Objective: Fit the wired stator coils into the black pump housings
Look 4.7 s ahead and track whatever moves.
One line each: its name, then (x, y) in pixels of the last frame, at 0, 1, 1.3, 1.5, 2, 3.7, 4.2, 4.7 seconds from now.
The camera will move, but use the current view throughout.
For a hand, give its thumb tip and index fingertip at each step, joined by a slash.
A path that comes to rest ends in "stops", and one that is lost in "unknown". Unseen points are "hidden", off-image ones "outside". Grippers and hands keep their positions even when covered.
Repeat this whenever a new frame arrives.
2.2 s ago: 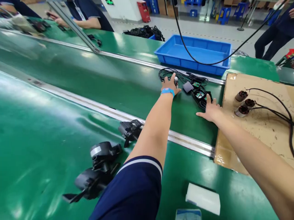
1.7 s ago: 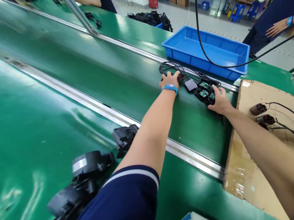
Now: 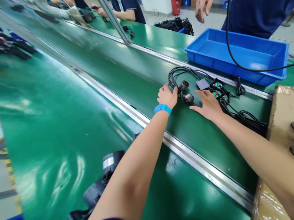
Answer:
bundle of black cables with stators and control boxes: (202, 89) (225, 65) stops
black pump housing: (113, 162) (113, 162) (113, 162) (113, 162) (113, 162) (113, 162) (146, 159) hidden
left hand: (176, 89)/(168, 85) (190, 104)/(176, 88) (198, 119)/(184, 105) (196, 160)/(187, 139) outside/(210, 200) outside outside unknown
right hand: (193, 106)/(197, 91) (193, 99)/(193, 91) (204, 120)/(203, 111) (234, 151)/(231, 139) outside outside unknown

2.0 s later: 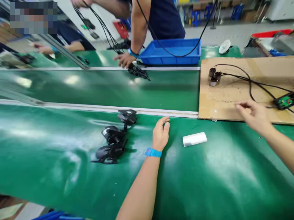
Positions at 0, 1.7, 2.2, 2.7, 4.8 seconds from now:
black pump housing: (113, 134) (113, 134) (130, 127) hidden outside
wired stator coil: (213, 81) (215, 90) (244, 132) outside outside
left hand: (168, 121)/(170, 116) (212, 141)/(206, 124) (153, 127)/(126, 123) unknown
right hand: (237, 106)/(235, 105) (212, 96)/(222, 73) unknown

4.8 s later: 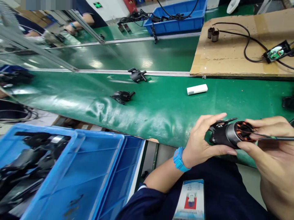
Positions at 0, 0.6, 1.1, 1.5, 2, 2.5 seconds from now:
black pump housing: (222, 134) (217, 135) (220, 131) (205, 118) (199, 112) (231, 92)
wired stator coil: (240, 133) (226, 138) (213, 132) hidden hidden hidden
left hand: (238, 160)/(226, 114) (232, 158)/(215, 113) (223, 142)/(219, 124) (208, 112)/(204, 113) (193, 121)/(200, 107) outside
right hand: (238, 144)/(255, 141) (227, 153)/(231, 137) (211, 142)/(214, 128) outside outside outside

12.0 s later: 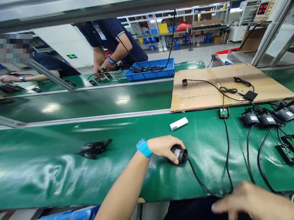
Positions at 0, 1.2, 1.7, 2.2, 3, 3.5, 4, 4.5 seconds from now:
black pump housing: (179, 155) (172, 144) stops
black pump housing: (93, 149) (93, 149) (92, 148) (109, 146) (172, 167) (186, 164) (129, 167) (129, 167)
wired stator coil: (185, 82) (185, 82) (185, 82) (184, 92) (176, 154) (214, 196) (205, 192) (205, 191)
left hand: (178, 166)/(185, 151) (144, 143)/(138, 132) (104, 141)/(93, 145) (114, 139)/(97, 136) (178, 182)/(159, 153) (193, 176)/(184, 151) (214, 208)/(212, 200) (221, 207)/(216, 196)

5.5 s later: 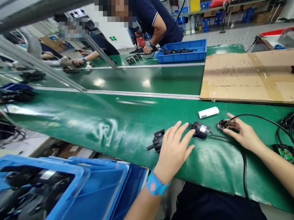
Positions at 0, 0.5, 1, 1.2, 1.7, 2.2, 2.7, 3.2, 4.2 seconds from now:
black pump housing: (200, 130) (204, 128) (204, 127) (200, 132) (192, 133) (170, 123) (160, 118) stops
wired stator coil: hidden hidden hidden hidden hidden (204, 143) (206, 139) (210, 141) (210, 141)
wired stator coil: (223, 125) (219, 128) (219, 128) (219, 128) (219, 128) (219, 128) (219, 128) (218, 128) (213, 133)
left hand: (191, 144)/(193, 132) (202, 131)/(207, 124) (199, 129)/(208, 125) (198, 134)/(206, 129) (206, 145)/(204, 141) (173, 131)/(178, 118) (210, 147)/(211, 134) (215, 131)/(220, 124) (215, 128)/(218, 130)
right hand: (225, 130)/(229, 116) (222, 140)/(217, 136) (228, 141)/(224, 137) (222, 145)/(218, 140) (216, 151)/(215, 152) (223, 149)/(219, 146) (225, 148)/(221, 144) (229, 137)/(226, 136) (227, 133)/(224, 130)

